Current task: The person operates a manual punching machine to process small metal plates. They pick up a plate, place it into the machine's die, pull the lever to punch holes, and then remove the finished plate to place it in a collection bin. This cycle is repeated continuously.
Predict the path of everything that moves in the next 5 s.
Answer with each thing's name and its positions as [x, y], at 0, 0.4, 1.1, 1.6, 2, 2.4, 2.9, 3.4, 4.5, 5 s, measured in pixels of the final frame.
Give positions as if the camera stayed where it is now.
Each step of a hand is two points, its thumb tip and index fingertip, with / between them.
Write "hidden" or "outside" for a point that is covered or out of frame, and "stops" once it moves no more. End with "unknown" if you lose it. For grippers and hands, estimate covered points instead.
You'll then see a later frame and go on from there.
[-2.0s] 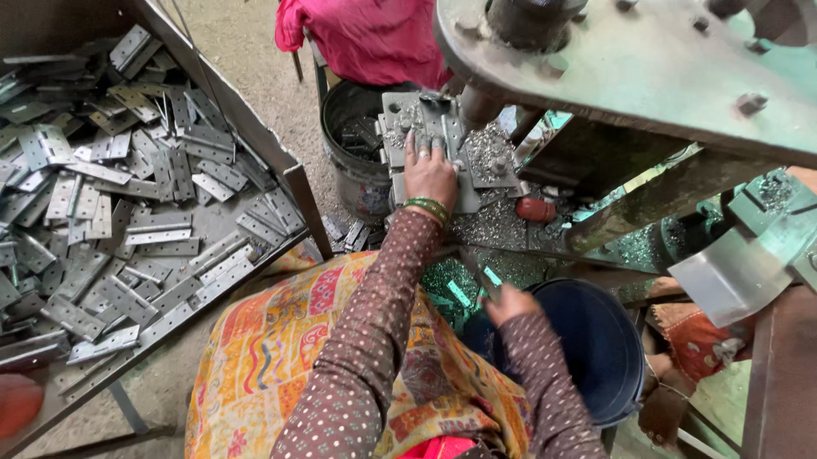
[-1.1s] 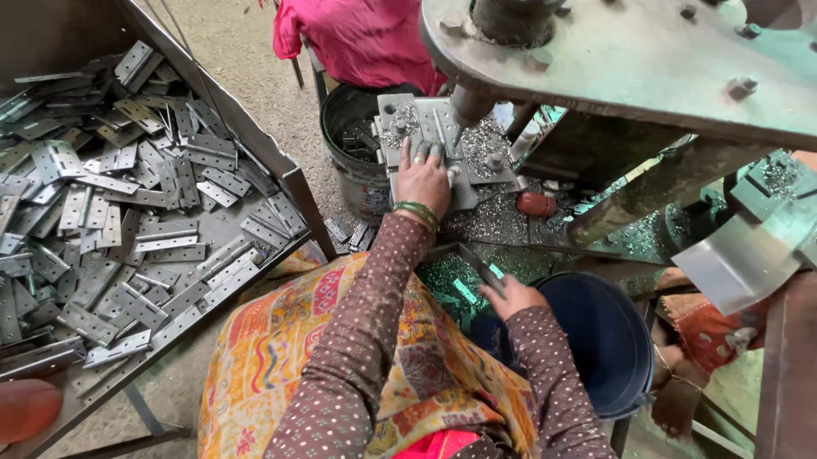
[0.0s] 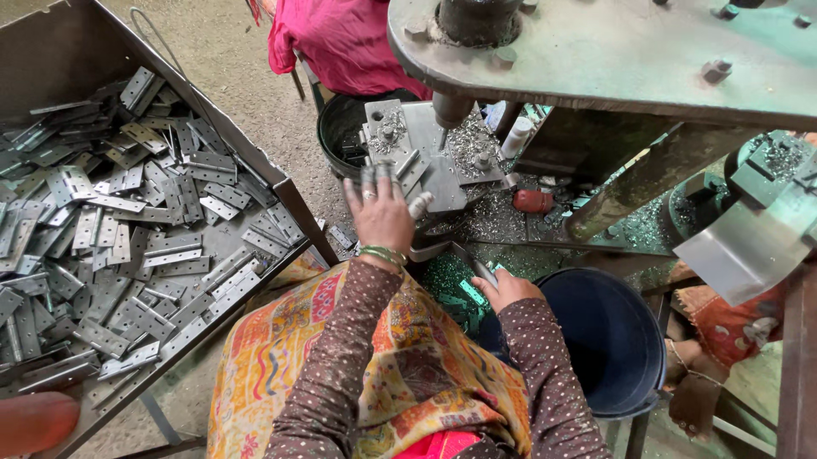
bent metal lever handle: [472, 263] [471, 265] [468, 277] [468, 275] [470, 264] [473, 263] [471, 279] [467, 276] [490, 249] [493, 253]
steel hinge plate: [408, 176] [435, 183] [427, 165] [420, 152] [421, 157] [424, 155] [425, 161] [415, 142] [427, 129] [427, 129]
steel hinge plate: [174, 249] [174, 249] [174, 249] [174, 249] [174, 249] [174, 249] [174, 249] [174, 249] [168, 260] [162, 269]
left hand: [427, 200]/[396, 177] [456, 209]/[430, 185] [456, 187]/[428, 165] [433, 174]/[424, 166] [436, 185]/[425, 173] [429, 189]/[427, 183] [430, 189]/[427, 183] [426, 177]/[421, 169] [161, 267]/[154, 239] [183, 275]/[186, 261]
right hand: [474, 280]/[498, 284] [471, 281]/[497, 285] [467, 302]/[487, 302] [466, 295]/[485, 295] [472, 296]/[495, 294] [477, 295]/[498, 292] [474, 301]/[492, 297] [470, 299]/[489, 292] [509, 287]/[532, 291] [501, 285]/[522, 286]

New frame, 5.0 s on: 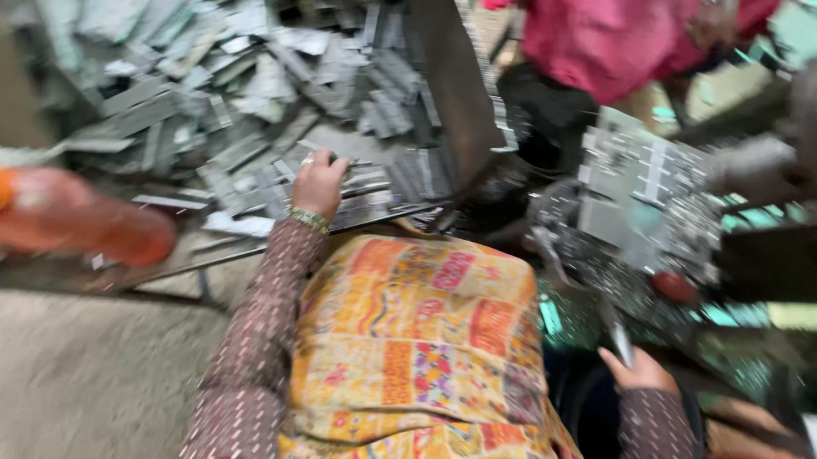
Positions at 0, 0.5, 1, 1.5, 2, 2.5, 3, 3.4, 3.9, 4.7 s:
bent metal lever handle: [608, 316] [599, 321] [609, 325] [603, 325] [592, 321] [581, 326] [583, 327] [574, 328] [571, 323] [613, 326]
steel hinge plate: [654, 173] [654, 173] [654, 173] [654, 173] [658, 168] [658, 170] [662, 157] hidden hidden hidden
steel hinge plate: [327, 158] [705, 234] [668, 261] [659, 232] [659, 230] [656, 230] [662, 214] [666, 195] [678, 175] [724, 240]
left hand: [336, 173]/[345, 161] [637, 245]/[665, 219] [650, 304]/[621, 256] [634, 247]/[625, 225] [634, 245]/[626, 224] [633, 250]/[620, 246] [637, 234]/[626, 232] [630, 239]/[615, 236] [635, 221]/[622, 219] [689, 257]/[687, 245]
right hand: [601, 352]/[617, 363] [593, 354]/[614, 364] [600, 349]/[621, 361] [595, 351]/[614, 364] [585, 347]/[604, 361] [577, 350]/[590, 360] [577, 354]/[589, 366] [561, 352]/[577, 358] [563, 346]/[576, 352] [631, 344]/[643, 347]

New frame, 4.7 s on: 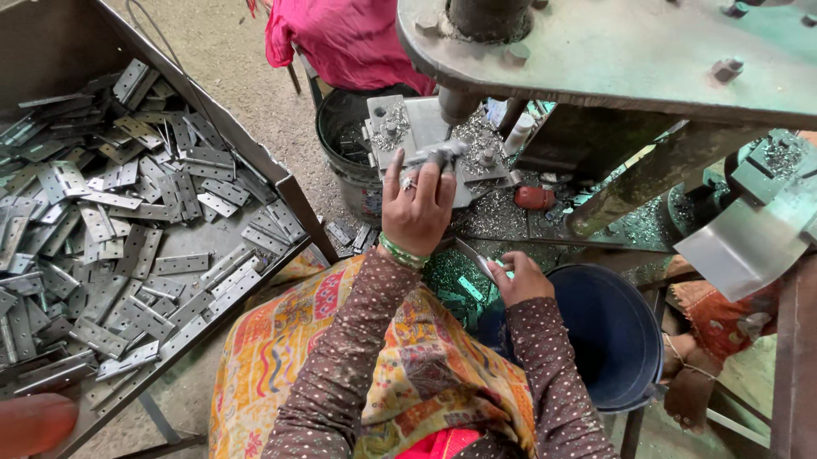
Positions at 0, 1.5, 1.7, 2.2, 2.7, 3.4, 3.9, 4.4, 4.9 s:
bent metal lever handle: [474, 258] [477, 259] [472, 277] [472, 279] [473, 276] [490, 247] [491, 248] [491, 256] [481, 263]
steel hinge plate: [437, 154] [430, 154] [428, 148] [424, 136] [422, 120] [428, 129] stops
steel hinge plate: [102, 222] [102, 222] [102, 222] [102, 222] [102, 222] [102, 222] [99, 234] [183, 251] [437, 186]
left hand: [448, 177]/[441, 170] [440, 180]/[432, 169] [438, 168]/[432, 158] [440, 164]/[428, 162] [439, 160]/[428, 162] [198, 258]/[181, 242] [136, 253]/[119, 242] [173, 260]/[158, 255] [454, 208]/[427, 179]
right hand: [491, 264]/[508, 259] [485, 291]/[505, 282] [473, 295]/[492, 293] [473, 296]/[492, 286] [473, 293]/[492, 291] [498, 278]/[521, 274] [490, 290]/[507, 282] [495, 282]/[520, 279] [487, 288]/[509, 280]

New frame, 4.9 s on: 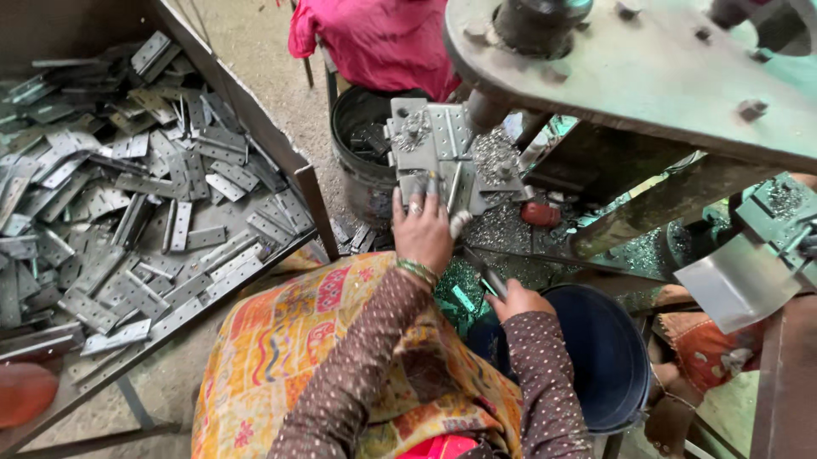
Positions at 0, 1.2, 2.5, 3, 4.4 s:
bent metal lever handle: [484, 270] [477, 289] [479, 282] [487, 269] [478, 289]
steel hinge plate: [451, 133] [449, 114] hidden hidden hidden
steel hinge plate: [454, 189] [455, 161] [451, 130] [492, 213] [460, 173]
left hand: [468, 212]/[444, 181] [455, 187]/[454, 174] [455, 169]/[449, 169] [480, 228]/[480, 215] [469, 195]/[459, 193]
right hand: [488, 296]/[510, 290] [478, 309]/[495, 307] [480, 304]/[497, 306] [506, 276]/[521, 272] [476, 305]/[493, 305]

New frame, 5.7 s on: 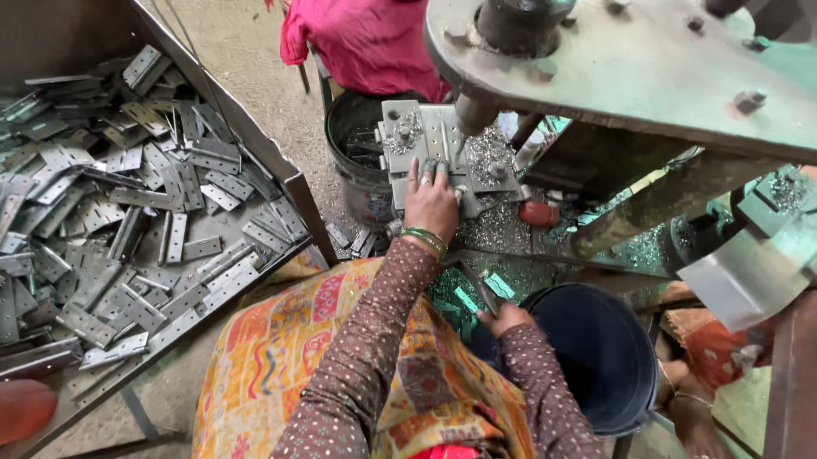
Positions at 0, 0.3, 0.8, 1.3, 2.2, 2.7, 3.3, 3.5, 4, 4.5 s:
bent metal lever handle: [479, 284] [482, 288] [492, 257] [502, 262] [490, 273] [488, 281] [486, 279] [483, 287] [484, 279] [482, 287]
steel hinge plate: [442, 144] [452, 127] [445, 132] [445, 132] [445, 132] [451, 128] [449, 121] [448, 125] [447, 101] hidden
steel hinge plate: [172, 238] [172, 238] [172, 238] [191, 236] [458, 198] [459, 177] [457, 168] [456, 173] [453, 148] [450, 137]
left hand: [463, 187]/[445, 184] [465, 177]/[452, 180] [258, 216]/[241, 204] [189, 249]/[164, 239] [487, 233]/[449, 207] [466, 197]/[456, 177] [462, 193]/[456, 179] [461, 200]/[456, 187] [457, 190]/[454, 183] [455, 175]/[451, 173]
right hand: [478, 308]/[501, 307] [483, 306]/[500, 306] [507, 294]/[530, 297] [513, 299]/[535, 304] [488, 298]/[514, 296] [488, 308]/[508, 312] [486, 305]/[507, 308] [480, 314]/[495, 311] [480, 306]/[496, 303] [481, 308]/[499, 312]

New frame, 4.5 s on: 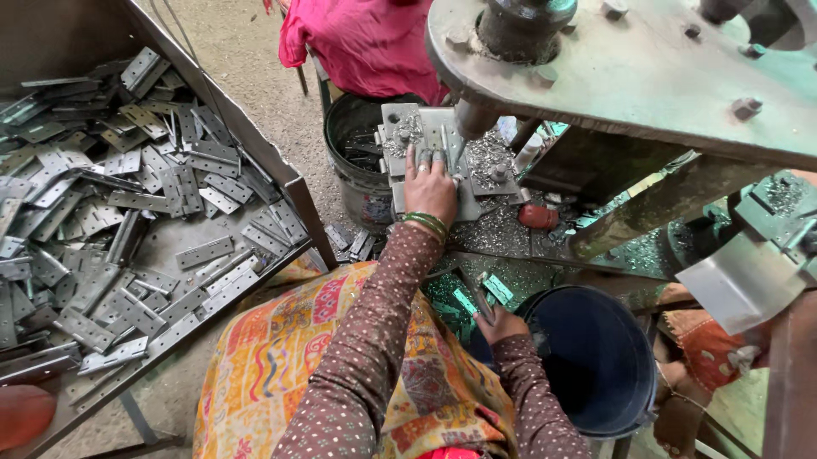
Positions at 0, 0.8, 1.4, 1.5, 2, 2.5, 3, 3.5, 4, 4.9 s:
bent metal lever handle: [475, 292] [477, 271] [492, 281] [491, 278] [488, 277] [484, 271] [475, 289] stops
steel hinge plate: [440, 143] [439, 140] [479, 232] [464, 201] [427, 178] [453, 185] [445, 175] [441, 163] [440, 152] [442, 134]
left hand: [446, 180]/[441, 179] [456, 181]/[443, 185] [474, 214]/[463, 211] [455, 198]/[442, 192] [452, 190]/[444, 171] [471, 212]/[448, 191] [455, 202]/[443, 188] [449, 191]/[445, 181] [450, 184]/[441, 187] [437, 193]/[431, 179]
right hand: [474, 313]/[492, 317] [492, 293]/[506, 296] [517, 272]/[528, 271] [517, 273]/[528, 272] [513, 276]/[520, 281] [492, 281]/[505, 297] [474, 309]/[490, 310] [481, 311]/[499, 313] stops

